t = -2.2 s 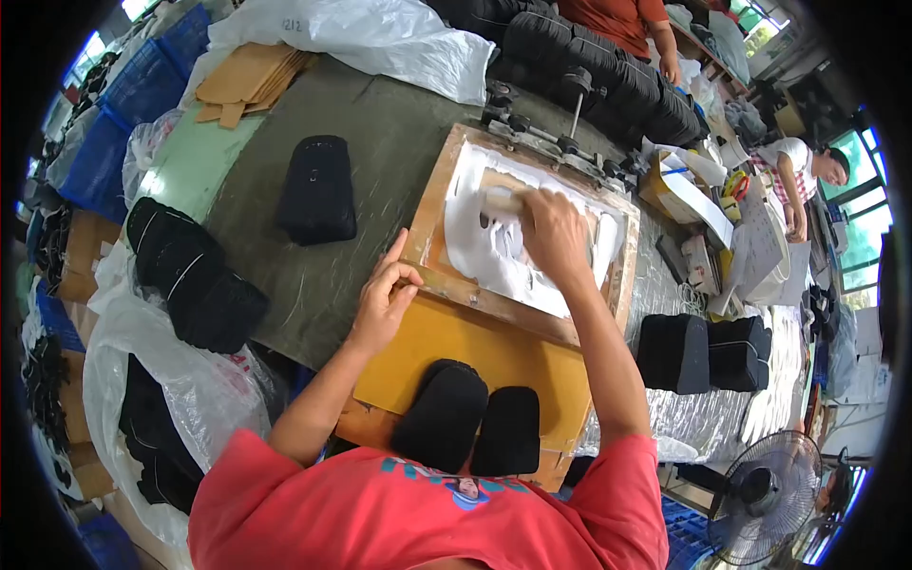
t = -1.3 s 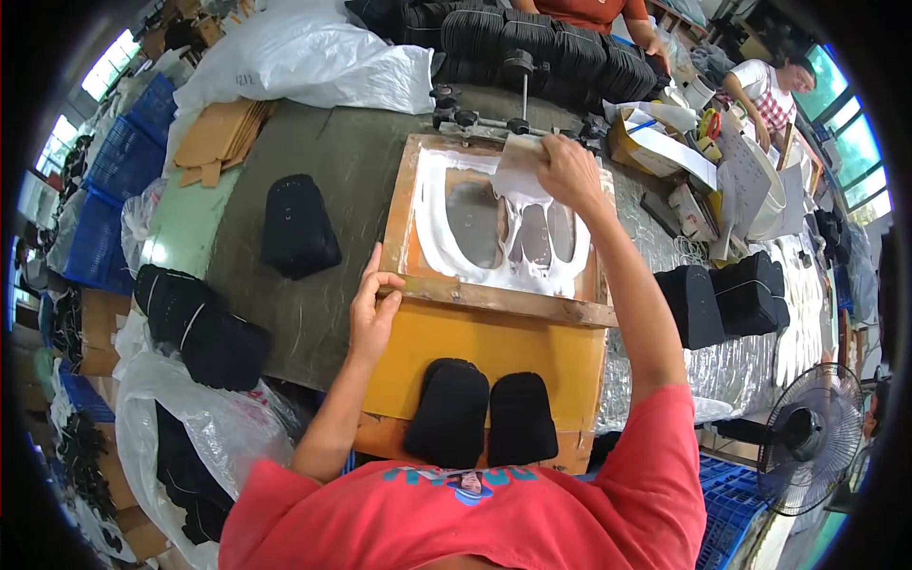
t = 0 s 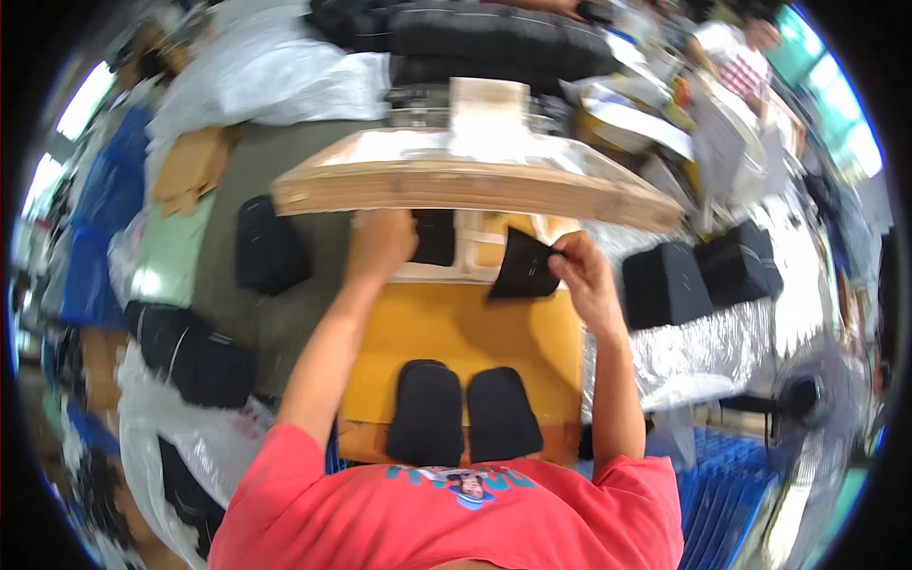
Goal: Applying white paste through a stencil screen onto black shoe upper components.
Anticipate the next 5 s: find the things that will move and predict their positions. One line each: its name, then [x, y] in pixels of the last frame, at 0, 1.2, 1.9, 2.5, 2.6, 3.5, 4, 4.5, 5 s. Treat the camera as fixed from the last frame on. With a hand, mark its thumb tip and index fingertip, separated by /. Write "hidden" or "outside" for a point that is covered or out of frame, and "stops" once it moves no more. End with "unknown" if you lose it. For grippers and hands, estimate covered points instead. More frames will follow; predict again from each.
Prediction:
black shoe upper piece: [524, 266] [678, 264] [678, 275] stops
black shoe upper piece: [428, 237] [237, 233] [258, 237] stops
black shoe upper piece: [502, 413] [502, 413] [499, 412] [501, 415] [504, 415] [495, 238] stops
black shoe upper piece: [426, 415] [426, 415] [426, 415] [431, 416] [432, 418] [426, 407] [416, 245] stops
left hand: [403, 221]/[401, 201] [217, 251]/[214, 232] [248, 246]/[238, 225] [420, 418]/[426, 372] [419, 414]/[427, 367] [419, 371]/[427, 342] [399, 210]/[404, 195] [444, 224]/[429, 194] [464, 247]/[454, 203]
right hand: [547, 266]/[549, 251] [671, 295]/[701, 254] [509, 401]/[501, 363] [524, 404]/[514, 395] [524, 399]/[514, 388] [485, 227]/[500, 198] [466, 264]/[484, 194] [475, 248]/[487, 203] [489, 231]/[495, 200]

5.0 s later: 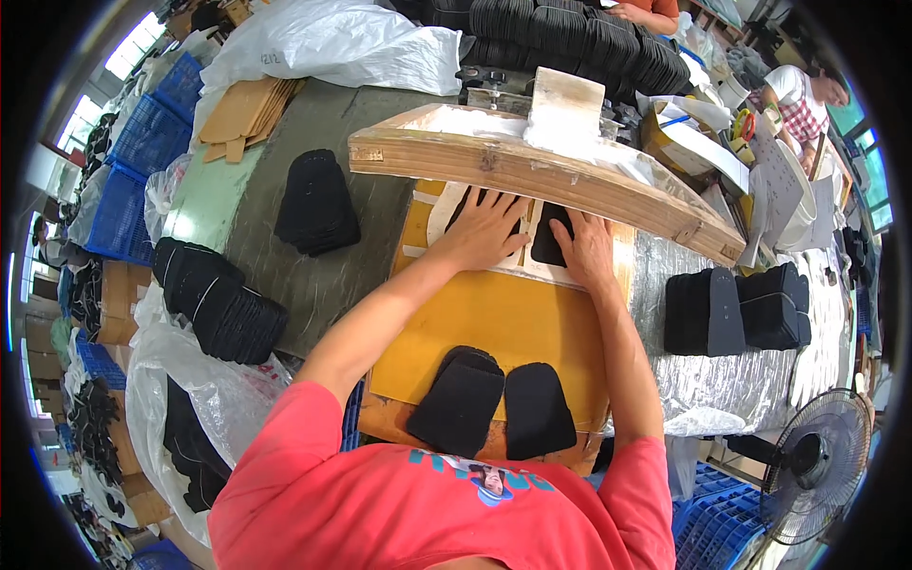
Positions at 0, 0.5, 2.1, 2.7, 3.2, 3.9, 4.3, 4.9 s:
wooden stencil screen frame: [544, 164] [544, 164] [536, 167] [521, 212] [513, 209] [510, 207] [529, 211] [549, 165]
paste-covered squeegee: [566, 110] [566, 110] [566, 110] [561, 165] [495, 168] [558, 263] [563, 139] [568, 110]
left hand: [527, 238]/[523, 193] [508, 216]/[505, 182] [378, 158]/[392, 122] [419, 272]/[415, 267] [414, 272]/[411, 269] [404, 274]/[403, 271] [398, 263]/[402, 258] [351, 165]/[367, 145]
right hand: [553, 228]/[564, 198] [558, 226]/[572, 201] [520, 242]/[527, 198] [577, 168]/[575, 159] [514, 167]/[511, 156] [592, 276]/[581, 258] [597, 130]/[597, 110] [591, 219]/[599, 201]

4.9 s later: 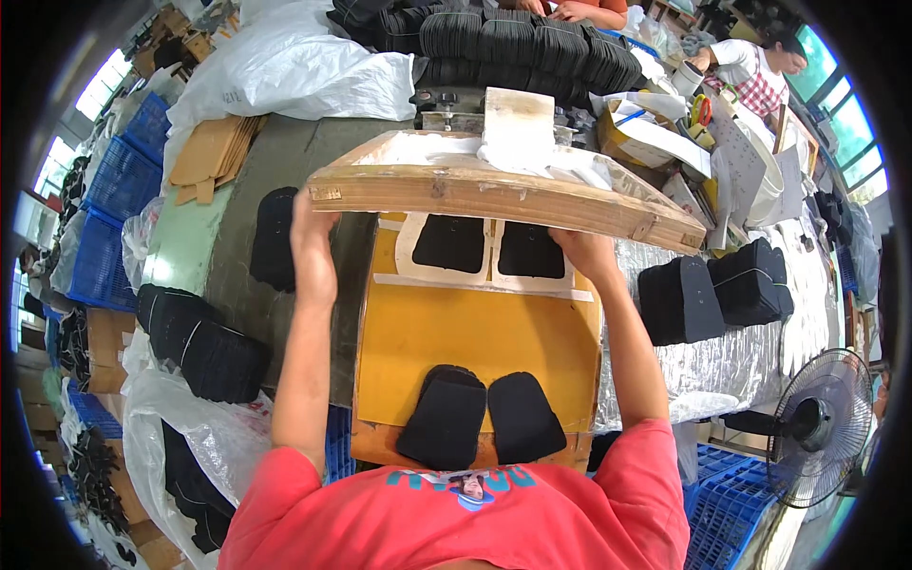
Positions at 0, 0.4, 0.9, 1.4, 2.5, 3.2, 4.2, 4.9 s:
black shoe upper piece: [532, 251] [519, 252] [608, 277] [692, 295] [702, 289] [703, 297] stops
black shoe upper piece: [450, 244] [442, 238] [451, 234] [454, 230] [253, 252] [292, 225] [285, 230] [285, 230]
black shoe upper piece: [524, 418] [524, 418] [524, 418] [524, 418] [524, 418] [524, 418] [549, 304] [525, 245]
black shoe upper piece: [443, 419] [443, 419] [443, 419] [443, 419] [443, 419] [443, 419] [465, 414] [483, 409]
left hand: [317, 199]/[331, 179] [421, 227]/[423, 200] [422, 225]/[422, 216] [418, 223]/[425, 203] [238, 273]/[225, 257] [262, 222]/[272, 210] [464, 421]/[474, 374] [490, 391]/[494, 375]
right hand: [557, 225]/[563, 206] [536, 240]/[541, 229] [632, 262]/[638, 243] [713, 279]/[717, 266] [692, 315]/[717, 270] [664, 333]/[699, 284] [564, 284]/[573, 268] [513, 231]/[525, 206]

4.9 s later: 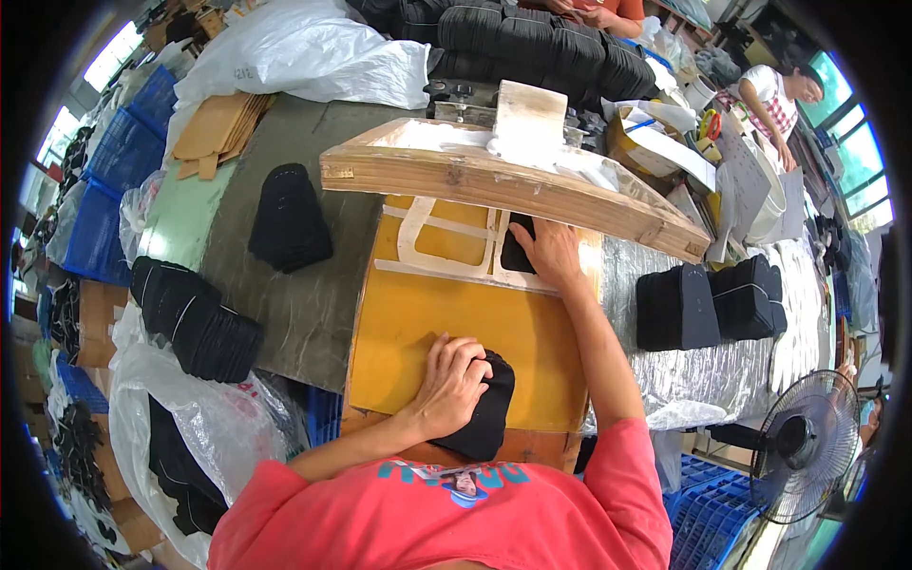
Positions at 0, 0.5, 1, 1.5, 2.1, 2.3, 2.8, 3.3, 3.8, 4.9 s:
wooden stencil screen frame: [516, 172] [516, 172] [516, 172] [516, 172] [516, 172] [516, 172] [516, 172] [517, 179] [499, 227] [461, 223]
paste-covered squeegee: [530, 120] [530, 120] [530, 120] [530, 120] [530, 120] [530, 120] [530, 120] [530, 120] [530, 120] [481, 199]
black shoe upper piece: [475, 405] [475, 408] [471, 408] [453, 321] [459, 237] [459, 237] [459, 236] [450, 233] stops
left hand: [483, 387]/[488, 371] [477, 393]/[491, 351] [469, 397]/[479, 378] [443, 300]/[453, 264] [470, 225]/[468, 195] [474, 228]/[469, 193] [476, 229]/[481, 198] [306, 160]/[344, 123] [384, 280]/[386, 280] [387, 285]/[385, 282]
right hand: [515, 229]/[529, 206] [515, 230]/[520, 209] [493, 263]/[521, 201] [505, 246]/[531, 203] [505, 248]/[527, 212] [504, 248]/[527, 212] [526, 231]/[534, 210] [585, 228]/[593, 219] [581, 161]/[585, 132] [494, 214]/[505, 209]

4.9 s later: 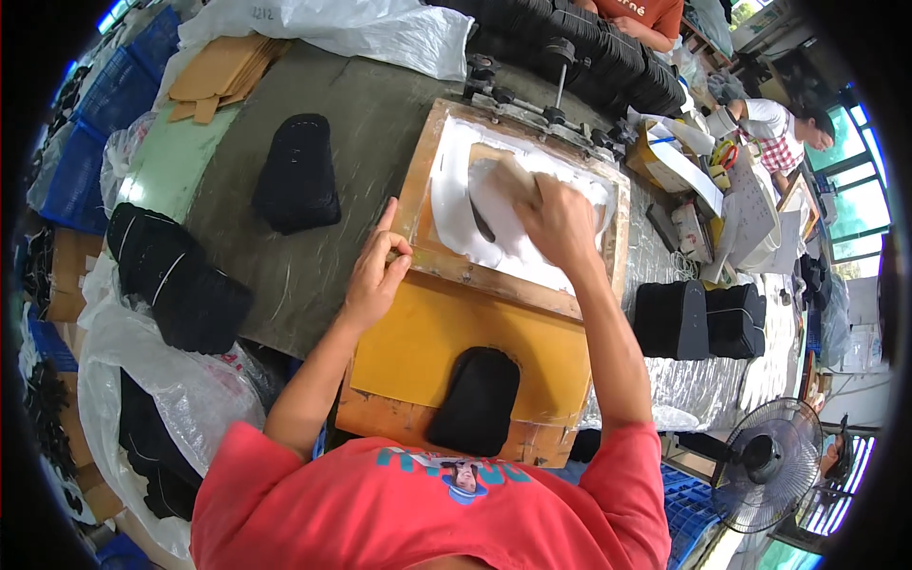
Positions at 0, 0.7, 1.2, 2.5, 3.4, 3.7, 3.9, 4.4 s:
wooden stencil screen frame: [513, 211] [538, 215] [584, 174] [563, 171] stops
paste-covered squeegee: [516, 185] [575, 155] [586, 121] stops
black shoe upper piece: [554, 239] [554, 239] [554, 239] [679, 317] [698, 320] stops
black shoe upper piece: [494, 217] [494, 217] [494, 217] [443, 204] [259, 182] [290, 155] [303, 162] [302, 178]
left hand: [403, 259]/[402, 255] [413, 253]/[415, 252] [375, 121]/[407, 96] [401, 179]/[406, 162] [227, 205]/[226, 178] [256, 162]/[267, 139] [273, 152]/[286, 135] [323, 120]/[327, 93]
right hand: [525, 203]/[536, 200] [597, 152]/[597, 140] [583, 311]/[583, 302] [699, 310]/[711, 300] [683, 334]/[729, 309] [559, 370]/[577, 331] [495, 394]/[504, 346] [477, 396]/[486, 347]

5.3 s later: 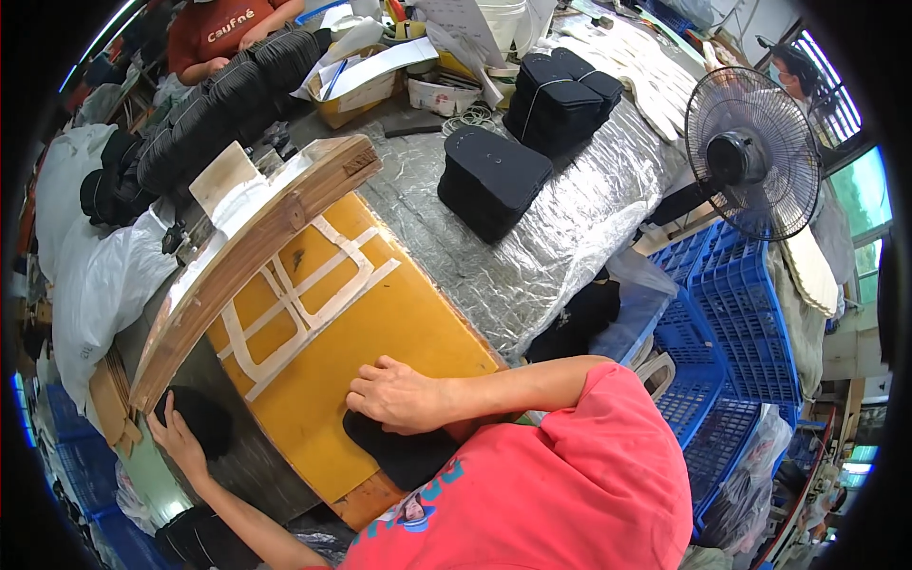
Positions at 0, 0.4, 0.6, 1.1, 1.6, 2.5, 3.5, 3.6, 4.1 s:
black shoe upper piece: [400, 442] [401, 439] [396, 442] [371, 415] [349, 269] [322, 272] stops
black shoe upper piece: hidden hidden hidden [412, 455] [391, 445] [389, 445] [261, 334] stops
left hand: [171, 413]/[165, 395] [175, 414]/[170, 396] [173, 417]/[168, 397] [325, 425]/[324, 407] [387, 426]/[371, 396] [386, 428]/[386, 414] [237, 301]/[231, 293] [261, 302]/[247, 286] [291, 306]/[272, 282]
right hand: [383, 419]/[362, 407] [380, 422]/[372, 416] [374, 419]/[369, 412] [358, 393]/[351, 378] [341, 228]/[338, 214] [305, 270]/[297, 237] [315, 303]/[297, 243] [318, 298]/[303, 246] [307, 286]/[301, 246]

